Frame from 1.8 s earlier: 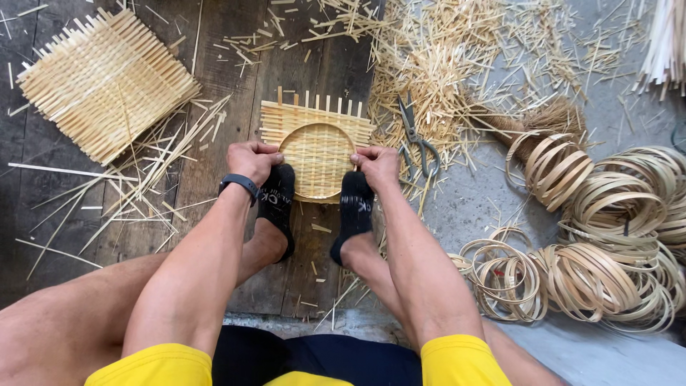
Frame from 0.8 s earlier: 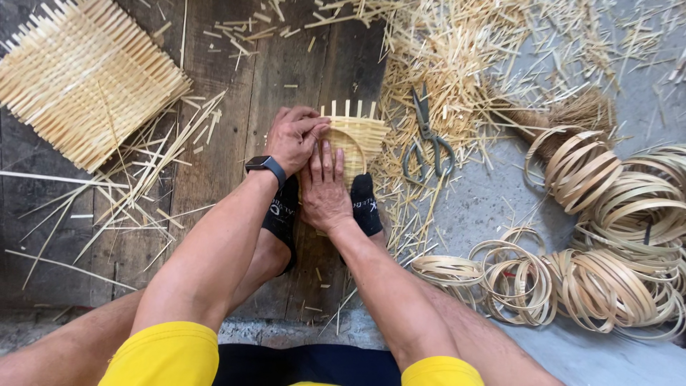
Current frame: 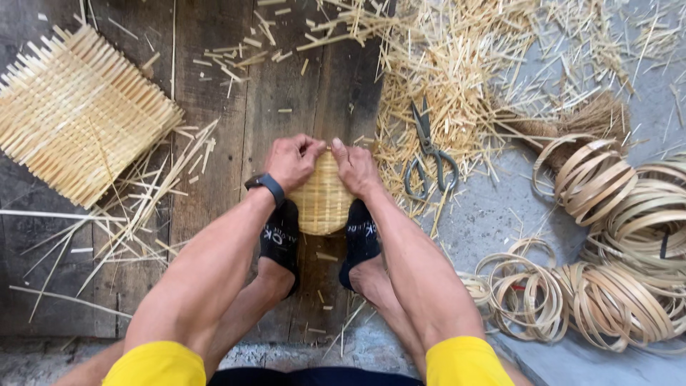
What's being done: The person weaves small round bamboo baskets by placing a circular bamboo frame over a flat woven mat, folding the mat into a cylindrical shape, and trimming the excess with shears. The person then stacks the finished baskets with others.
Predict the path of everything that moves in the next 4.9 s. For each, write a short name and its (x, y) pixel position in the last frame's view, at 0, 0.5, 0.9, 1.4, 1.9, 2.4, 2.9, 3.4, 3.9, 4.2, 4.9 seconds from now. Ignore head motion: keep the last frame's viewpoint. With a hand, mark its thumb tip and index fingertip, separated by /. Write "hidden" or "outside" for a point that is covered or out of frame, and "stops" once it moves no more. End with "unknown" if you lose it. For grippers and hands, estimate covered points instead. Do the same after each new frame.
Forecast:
woven bamboo mat shaped into a round basket: (323, 193) (322, 200) (323, 201) (328, 201) (322, 194) (328, 194) (322, 194) (334, 191) (334, 193) (338, 194) (335, 200)
metal shears: (427, 152) (427, 152) (427, 152) (427, 163) (418, 167) (433, 197) (390, 217) (388, 195) (397, 195) (386, 189) (385, 189)
round wooden mold with block handle: hidden hidden hidden (329, 193) (325, 192) (332, 193) (326, 195) (341, 199) (342, 204) stops
left hand: (319, 147)/(317, 151) (310, 147)/(305, 171) (323, 162)/(309, 176) (301, 237)/(317, 231) (341, 211)/(304, 167) (338, 221)/(332, 166) (337, 216)/(329, 164) (356, 220)/(351, 175) (335, 225)/(349, 177) (339, 229)/(342, 171) (330, 228)/(356, 188)
right hand: (336, 141)/(340, 171) (320, 141)/(324, 162) (390, 142)/(396, 163) (434, 201)/(443, 193) (420, 202)/(428, 195) (413, 222)/(421, 218) (376, 228)/(382, 244) (402, 206)/(412, 206) (412, 201)/(418, 204) (399, 204)/(415, 198) (399, 204)/(415, 194)

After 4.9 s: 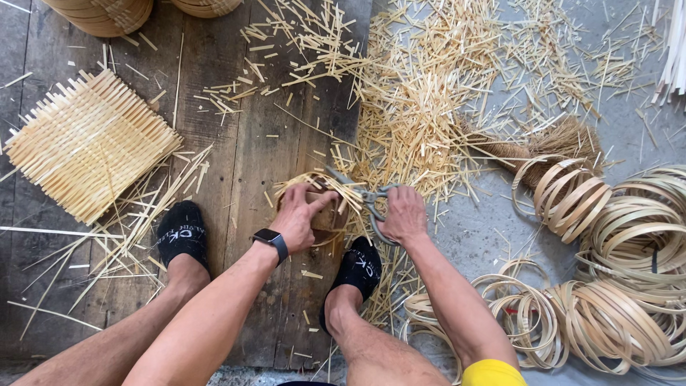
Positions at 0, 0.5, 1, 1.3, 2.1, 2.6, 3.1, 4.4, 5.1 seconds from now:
woven bamboo mat shaped into a round basket: (313, 204) (314, 203) (308, 203) (308, 202) (307, 206) (304, 205) (300, 205) (313, 219) (352, 194)
circular bamboo ring: hidden hidden hidden hidden hidden hidden hidden (313, 223) (352, 191)
metal shears: (369, 198) (369, 199) (378, 206) (360, 204) (364, 205) (360, 201) (360, 200) (409, 246) (417, 165)
round wooden mold with block handle: (320, 212) (319, 211) (313, 208) (313, 209) (311, 209) (310, 209) (305, 210) (312, 230) (336, 221)
left hand: (309, 231)/(332, 193) (321, 237)/(321, 182) (317, 234)/(301, 174) (320, 233)/(311, 179) (324, 232)/(293, 180) (314, 235)/(298, 178) (306, 236)/(317, 192) (303, 199)/(297, 190) (344, 196)/(351, 182)
right hand: (380, 212)/(395, 202) (392, 210)/(394, 200) (403, 221)/(402, 206) (369, 214)/(385, 206) (369, 212)/(383, 199) (374, 213)/(391, 200) (371, 208)/(388, 202) (414, 261)/(423, 257) (381, 197)/(381, 178)

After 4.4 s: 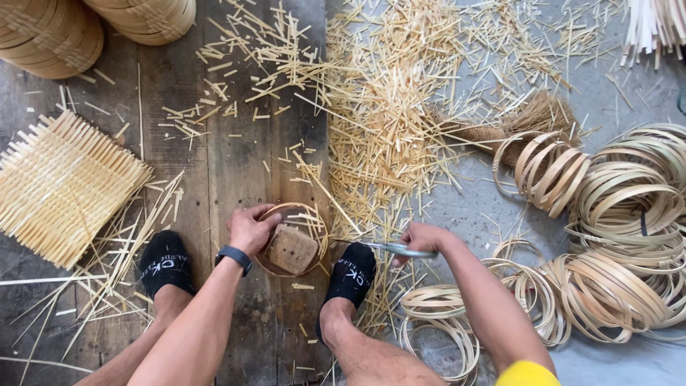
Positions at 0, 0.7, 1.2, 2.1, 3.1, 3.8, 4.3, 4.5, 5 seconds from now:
woven bamboo mat shaped into a round basket: (292, 234) (323, 204) (318, 210) (318, 196) (315, 189) (305, 195) (295, 175) stops
circular bamboo ring: (292, 238) (323, 202) (318, 210) (318, 196) (315, 189) (305, 195) (295, 173) stops
metal shears: (391, 248) (380, 164) stops
round wooden mold with block handle: (292, 246) (310, 233) (317, 233) (318, 217) (319, 213) (309, 219) (307, 191) stops
left hand: (278, 216)/(272, 207) (314, 208)/(319, 193) (311, 214)/(316, 201) (297, 205)/(305, 187) (301, 199)/(300, 177) (296, 201)/(302, 183) (294, 176)/(288, 169) (288, 174)/(285, 167) (282, 171)/(287, 170)
right hand: (398, 263)/(408, 257) (353, 204)/(351, 185) (326, 213)/(322, 204) (334, 201)/(331, 186) (330, 195)/(328, 185) (315, 192)/(314, 191) (295, 200)/(316, 179) (291, 202)/(313, 190) (293, 202)/(315, 186)

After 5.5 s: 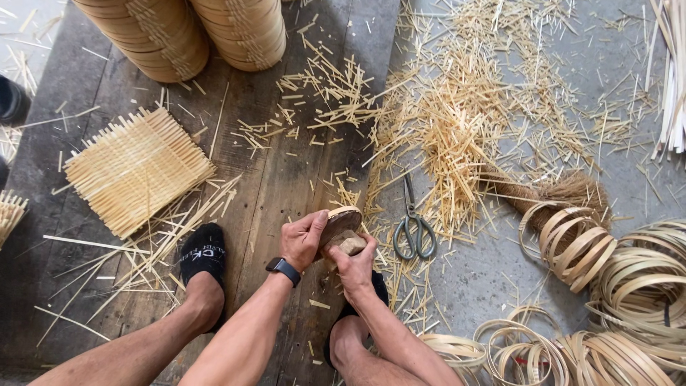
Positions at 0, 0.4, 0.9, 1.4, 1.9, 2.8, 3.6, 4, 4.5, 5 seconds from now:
woven bamboo mat shaped into a round basket: (339, 220) (326, 228) (306, 235) (300, 233) (294, 227) (293, 220) outside outside outside hidden
circular bamboo ring: (339, 218) (326, 226) (306, 235) (300, 233) (294, 227) (293, 220) outside outside outside hidden
round wooden mold with block handle: (344, 237) (335, 243) (409, 240) (408, 263) (406, 263) (406, 267) (410, 265) (413, 263) (388, 233) (325, 222)
left hand: (324, 212)/(326, 210) (317, 215)/(320, 213) (280, 230)/(273, 219) (271, 233)/(260, 231) (289, 254)/(278, 255) (296, 259)/(303, 247) outside outside (325, 161)/(317, 149) (251, 189)/(246, 170)
right hand: (332, 247)/(360, 232) (322, 259)/(356, 231) (399, 250)/(440, 237) (399, 272)/(434, 252) (399, 270)/(432, 251) (398, 274)/(432, 254) (400, 273)/(436, 256) (402, 274)/(435, 257) (415, 235)/(405, 218) (346, 230)/(345, 232)

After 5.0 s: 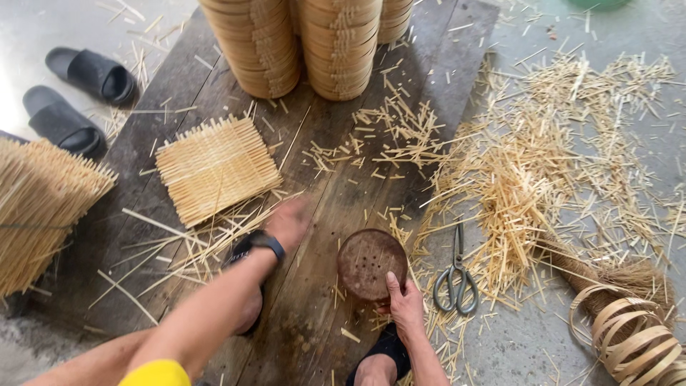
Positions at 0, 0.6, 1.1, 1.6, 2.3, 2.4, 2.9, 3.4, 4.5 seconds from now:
square woven bamboo mat: (218, 169) (198, 152) (323, 181) (191, 182) (197, 195) (195, 195) (365, 248) (368, 268) (374, 264)
square woven bamboo mat: hidden (203, 163) (332, 188) (197, 188) (214, 196) stops
left hand: (306, 218)/(304, 199) (203, 153)/(208, 155) (272, 184)/(268, 177) (157, 194)/(147, 191) (162, 210)/(160, 211) (164, 208)/(162, 210) (349, 277)/(360, 278) (337, 260)/(328, 245) (353, 293)/(349, 294)
right hand: (389, 278)/(386, 279) (395, 294)/(387, 297) (431, 291)/(416, 286) (421, 308)/(409, 304) (418, 310)/(410, 307) (417, 311)/(409, 308) (440, 292)/(418, 282) (397, 281)/(406, 269) (405, 269)/(416, 262)

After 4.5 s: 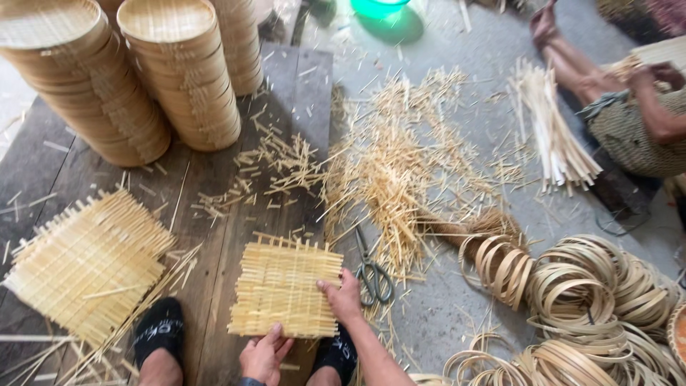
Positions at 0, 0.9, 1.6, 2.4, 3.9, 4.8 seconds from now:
square woven bamboo mat: (286, 288) (300, 277) stops
circular bamboo ring: hidden hidden hidden (505, 314) (340, 314) (299, 265)
left hand: (280, 325)/(277, 327) (292, 307)/(288, 308) (291, 351)/(288, 347) (306, 358)/(305, 361) (300, 225)/(315, 263) (259, 221)/(256, 240)
right hand: (318, 281)/(327, 272) (405, 352)/(414, 341) (426, 328)/(430, 324) (513, 329)/(515, 331) (335, 252)/(338, 247) (351, 250)/(343, 257)

